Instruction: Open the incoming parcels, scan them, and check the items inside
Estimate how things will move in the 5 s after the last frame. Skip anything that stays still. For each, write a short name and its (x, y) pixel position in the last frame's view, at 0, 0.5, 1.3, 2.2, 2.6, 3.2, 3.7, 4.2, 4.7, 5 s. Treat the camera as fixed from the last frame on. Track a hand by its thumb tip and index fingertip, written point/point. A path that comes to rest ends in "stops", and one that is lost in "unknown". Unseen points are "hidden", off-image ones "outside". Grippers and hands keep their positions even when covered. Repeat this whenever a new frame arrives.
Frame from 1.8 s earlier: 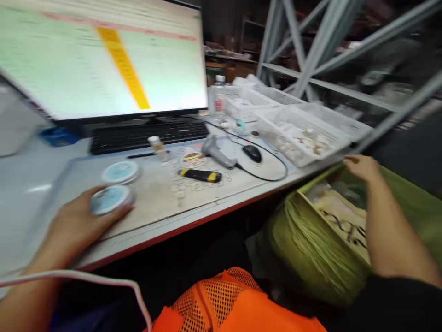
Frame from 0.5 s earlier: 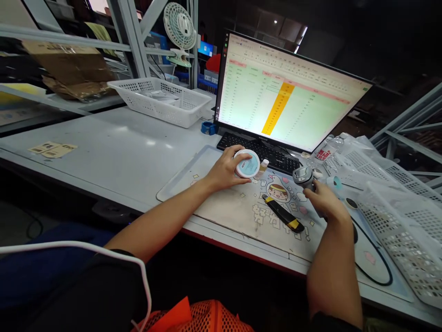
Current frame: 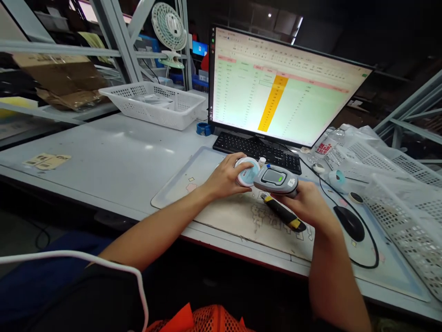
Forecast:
round white tin with blue label: (247, 172) (229, 150) (230, 161) (282, 161) (278, 162) (262, 167) (231, 156) (216, 163) stops
round white tin with blue label: (226, 170) (226, 170) hidden (224, 143) (227, 147) (233, 151) (218, 163) (208, 171) stops
grey barcode scanner: (278, 181) (308, 179) hidden (358, 210) (358, 210) (358, 210) (358, 210) (316, 197) (310, 182) (298, 176)
small bottle with white cap: (262, 162) (262, 162) (262, 162) (262, 162) (262, 162) (262, 162) (262, 162) (262, 162) (248, 158) (250, 157)
left hand: (250, 187)/(253, 166) (231, 150)/(226, 146) (235, 173)/(229, 152) (236, 162)/(218, 130) (238, 166)/(223, 133) (240, 171)/(234, 141) (238, 171)/(232, 149) (259, 166)/(258, 151) (250, 151)/(248, 147) (251, 150)/(250, 144)
right hand: (272, 193)/(270, 188) (300, 188)/(304, 183) (300, 165)/(300, 165) (285, 179)/(296, 149) (282, 178)/(293, 148) (262, 181)/(271, 161) (261, 170)/(265, 159) (307, 188)/(318, 184) (303, 190)/(304, 193) (292, 187)/(298, 192)

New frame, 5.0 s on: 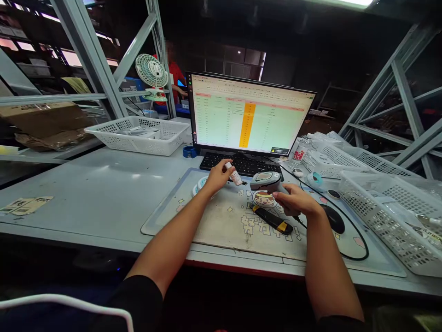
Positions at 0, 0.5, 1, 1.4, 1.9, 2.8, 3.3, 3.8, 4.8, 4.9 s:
grey barcode scanner: (271, 184) (267, 183) (268, 199) stops
black computer mouse: (334, 219) (334, 219) (334, 219) (324, 212) (328, 212) stops
left hand: (233, 167)/(233, 162) (233, 170)/(235, 161) (234, 178)/(236, 171) (234, 177)/(236, 170) (235, 178)/(237, 171) (277, 185)/(275, 178) (280, 186)/(278, 179) (278, 182)/(277, 178) (275, 171)/(266, 164) (280, 176)/(273, 168)
right hand: (270, 194)/(278, 197) (268, 193)/(271, 195) (284, 194)/(285, 187) (318, 211)/(321, 199) (324, 210)/(325, 203) stops

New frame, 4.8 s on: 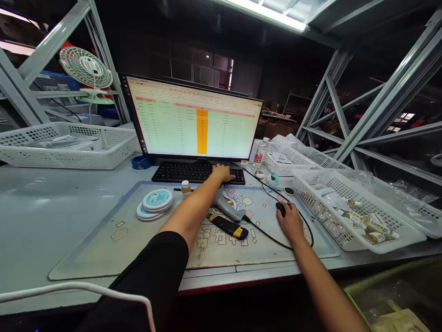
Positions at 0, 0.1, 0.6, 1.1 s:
left hand: (236, 177)/(229, 170) (241, 180)/(235, 173) (241, 184)/(237, 175) (188, 180)/(190, 180)

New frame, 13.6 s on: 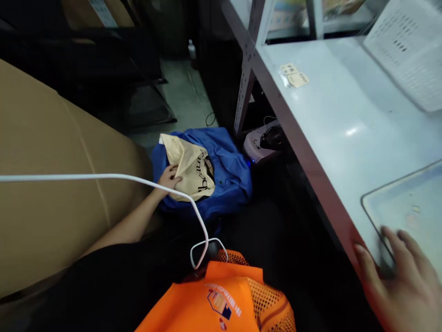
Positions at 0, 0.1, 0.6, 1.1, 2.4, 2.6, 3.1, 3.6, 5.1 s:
tan padded mailer printed 'beauty': hidden (190, 158) outside (379, 243) (407, 254) outside outside (428, 241) (360, 213)

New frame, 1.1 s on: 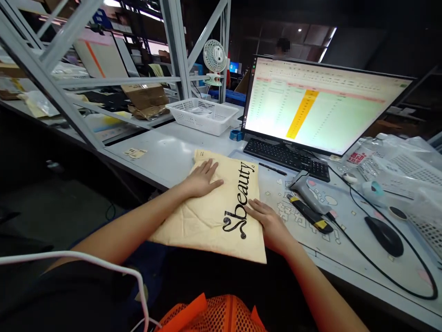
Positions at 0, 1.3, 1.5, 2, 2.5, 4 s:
grey barcode scanner: (307, 192) (307, 192) (307, 192) (307, 192) (308, 190) (321, 182)
tan padded mailer printed 'beauty': (218, 205) (214, 201) (215, 183) (232, 165) (236, 187) (225, 195)
left hand: (222, 179)/(216, 162) (213, 209)/(212, 186) (186, 211)/(204, 197) (194, 136)/(194, 143) (221, 141)/(214, 144) (203, 157)/(200, 163)
right hand: (248, 226)/(242, 208) (248, 218)/(244, 207) (254, 193)/(254, 181) (282, 179)/(285, 174) (317, 195)/(325, 190) (320, 188)/(322, 192)

